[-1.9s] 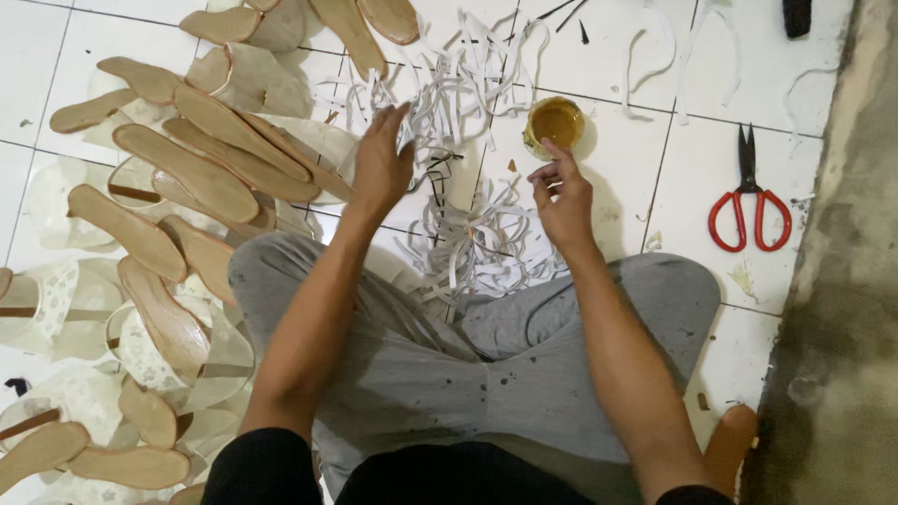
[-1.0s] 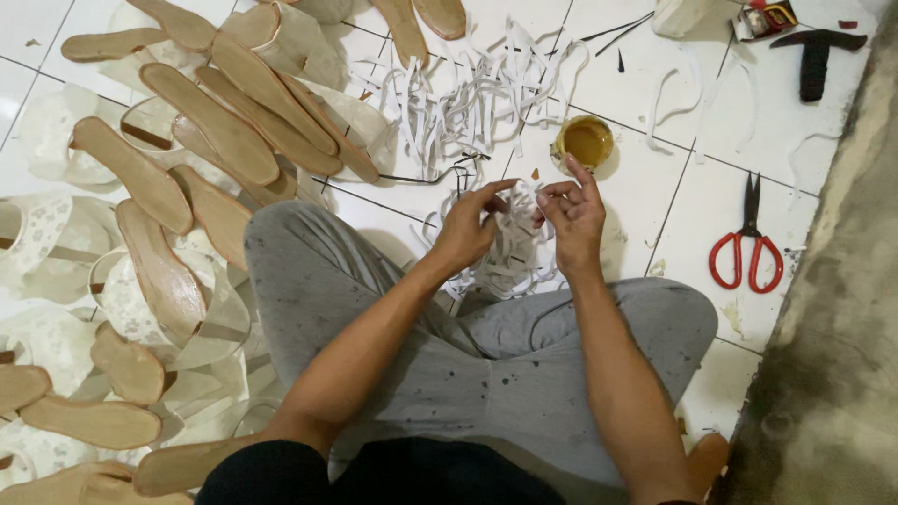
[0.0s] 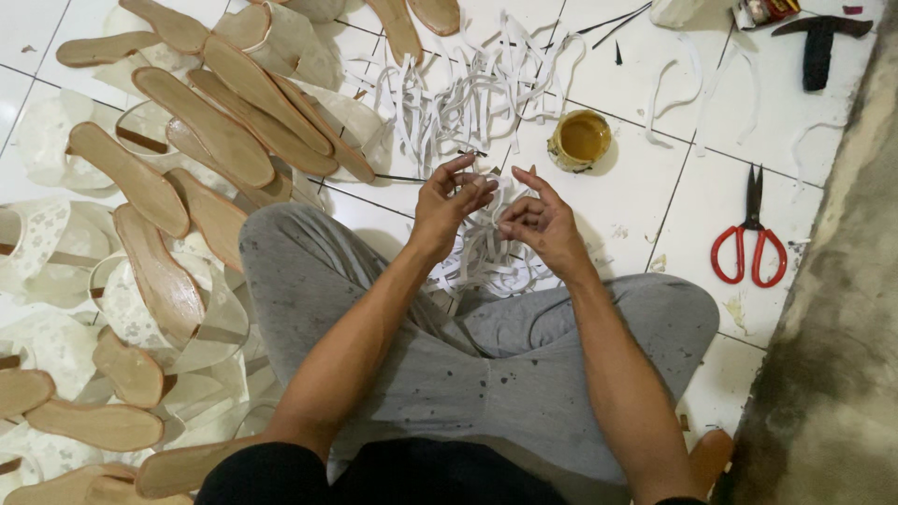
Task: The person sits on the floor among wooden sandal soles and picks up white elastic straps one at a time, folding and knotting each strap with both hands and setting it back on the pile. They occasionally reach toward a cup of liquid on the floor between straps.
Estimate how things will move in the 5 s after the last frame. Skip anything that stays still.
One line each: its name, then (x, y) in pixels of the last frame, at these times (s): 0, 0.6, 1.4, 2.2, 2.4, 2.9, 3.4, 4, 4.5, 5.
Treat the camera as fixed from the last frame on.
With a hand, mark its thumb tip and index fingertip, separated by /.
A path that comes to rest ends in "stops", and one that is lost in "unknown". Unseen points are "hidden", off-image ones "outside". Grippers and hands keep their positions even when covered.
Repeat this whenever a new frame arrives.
white elastic strap: (494, 205) (509, 215) (532, 230) (551, 230) (551, 235) (537, 250) (524, 257) (521, 200) (516, 206) (474, 212)
left hand: (478, 185)/(473, 161) (511, 211)/(514, 190) (501, 205)/(497, 184) (512, 221)/(493, 184) (509, 227)/(488, 190) (532, 249)/(535, 234) (517, 245)/(521, 238) (519, 210)/(515, 192) (516, 212)/(516, 197) (456, 180)/(435, 159)
right hand: (504, 226)/(515, 171) (516, 223)/(537, 169) (535, 216)/(554, 174) (554, 218)/(575, 185) (553, 221)/(572, 190) (540, 245)/(556, 210) (574, 235)/(584, 207) (609, 207)/(586, 190) (562, 225)/(524, 194) (507, 255)/(506, 202)

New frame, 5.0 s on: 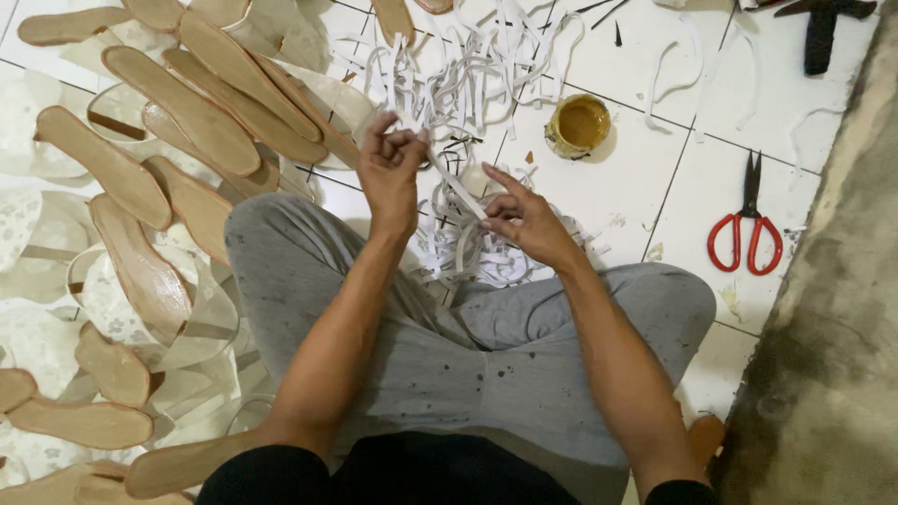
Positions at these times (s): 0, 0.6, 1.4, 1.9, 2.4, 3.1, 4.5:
white elastic strap: hidden (522, 185) (504, 181) (492, 164) (455, 170) (417, 105) hidden
left hand: (424, 139)/(400, 114) (420, 145)/(386, 97) (492, 184)/(499, 171) (479, 172)/(488, 159) (460, 155)/(440, 122) (419, 116)/(401, 65) (486, 128)/(483, 90)
right hand: (483, 227)/(483, 167) (530, 192)/(564, 130) (515, 186)/(532, 141) (520, 190)/(505, 150) (546, 184)/(538, 142) (559, 170)/(565, 130) (604, 186)/(658, 145)

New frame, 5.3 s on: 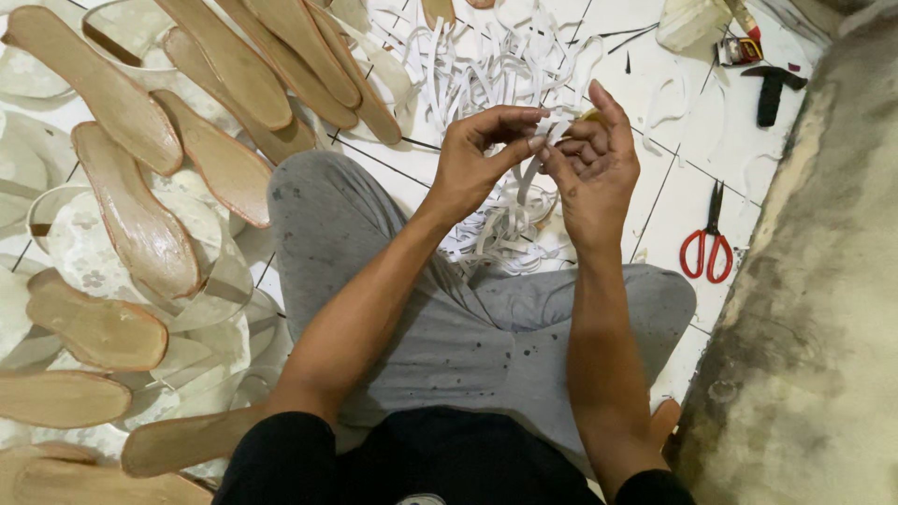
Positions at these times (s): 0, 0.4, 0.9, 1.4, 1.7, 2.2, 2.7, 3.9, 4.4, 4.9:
white elastic strap: (542, 143) (568, 140) (394, 51) hidden hidden hidden hidden hidden hidden hidden
white elastic strap: hidden hidden (494, 213) (535, 174) (523, 184) (522, 191) (524, 191) (512, 181) (512, 160) (512, 170)
left hand: (538, 143)/(546, 114) (553, 174)/(570, 164) (410, 75)/(422, 56) (524, 184)/(532, 197) (519, 195)/(523, 199) (517, 193)/(523, 196) (515, 193)/(529, 199) (514, 172)/(520, 174) (519, 169)/(525, 164) (523, 175)/(529, 174)
right hand: (541, 146)/(597, 84) (572, 136)/(642, 80) (508, 199)/(535, 144) (552, 173)/(594, 145) (534, 180)/(574, 142) (531, 183)/(567, 146) (547, 179)/(584, 148) (587, 186)/(632, 153) (569, 141)/(587, 132) (562, 180)/(546, 159)

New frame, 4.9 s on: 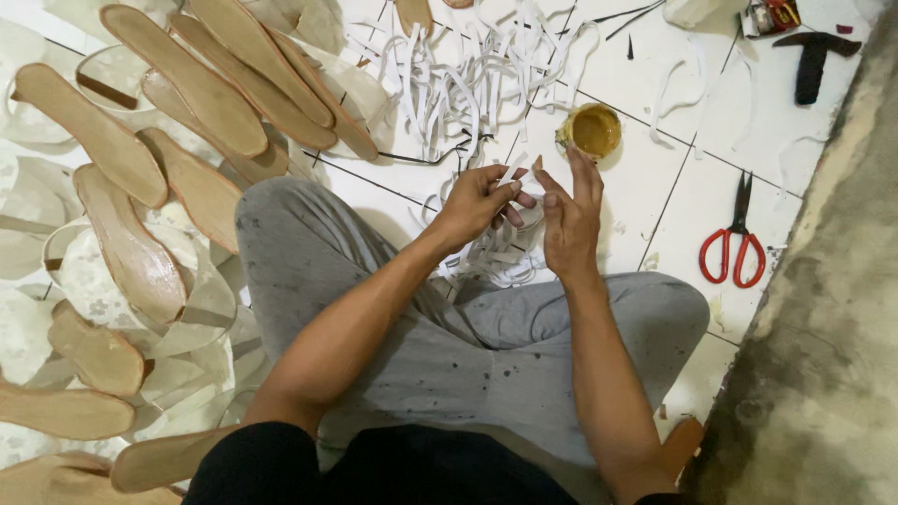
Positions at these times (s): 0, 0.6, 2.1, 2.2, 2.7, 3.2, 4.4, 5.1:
white elastic strap: (507, 180) (500, 181) (476, 180) (474, 180) hidden hidden hidden hidden
white elastic strap: hidden hidden hidden hidden (497, 177) (514, 207) (515, 208) (520, 195)
left hand: (517, 184)/(526, 183) (506, 190)/(498, 158) (479, 151)/(474, 121) (476, 148)/(467, 117) (459, 152)/(414, 94) (517, 207)/(529, 181) (515, 208)/(516, 209) (506, 207)/(507, 207)
right hand: (551, 191)/(538, 168) (570, 197)/(551, 158) (473, 225)/(515, 162) (479, 222)/(510, 165) (531, 196)/(567, 152) (518, 205)/(557, 154) (526, 199)/(552, 159) (550, 184)/(574, 153)

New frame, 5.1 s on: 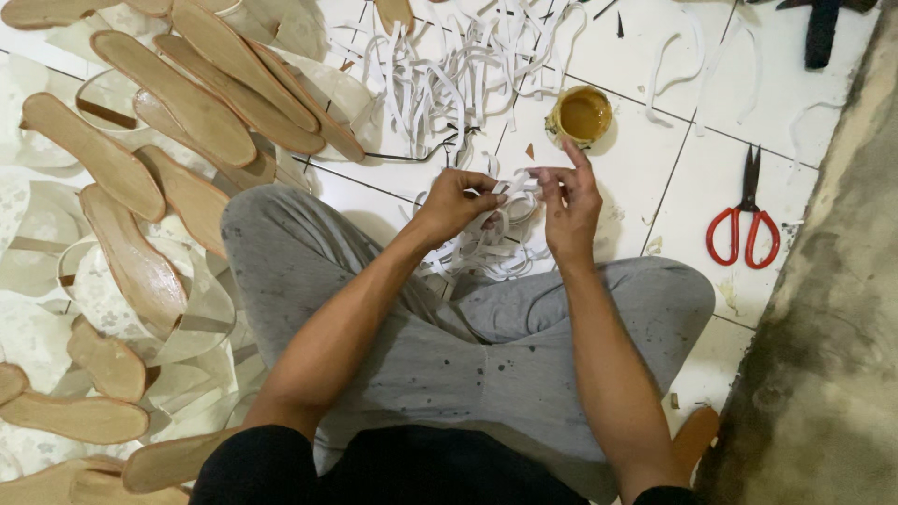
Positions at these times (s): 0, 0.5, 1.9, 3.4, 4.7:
white elastic strap: (514, 188) (484, 195) (478, 197) hidden hidden
left hand: (501, 201)/(502, 201) (492, 182)/(495, 174) (487, 180)/(472, 140) (480, 176)/(480, 123) (475, 186)/(478, 162)
right hand: (543, 175)/(566, 141) (600, 170)/(589, 127) (546, 192)/(512, 143) (577, 175)/(585, 133) (508, 213)/(514, 168)

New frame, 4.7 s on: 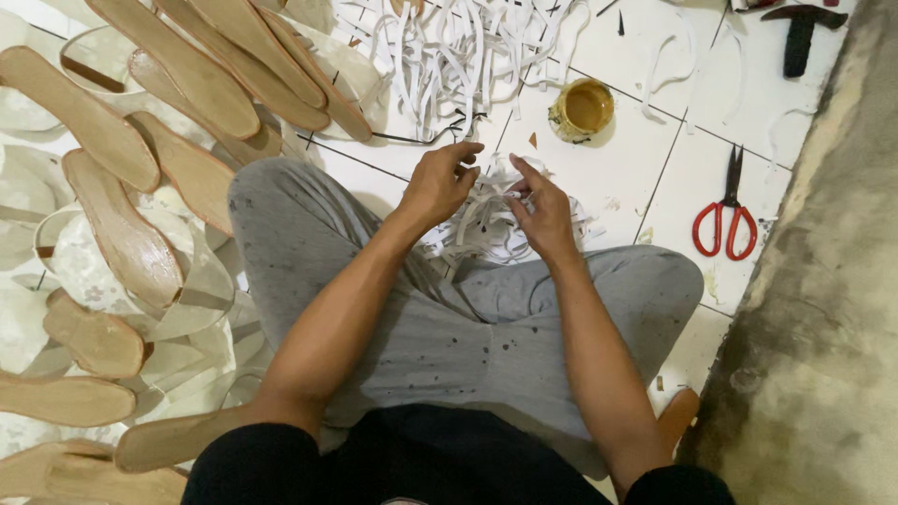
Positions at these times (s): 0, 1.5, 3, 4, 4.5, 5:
left hand: (475, 172)/(479, 147) (495, 190)/(487, 182) stops
right hand: (505, 201)/(513, 155) (532, 179)/(555, 139) (530, 178)/(549, 140) stops

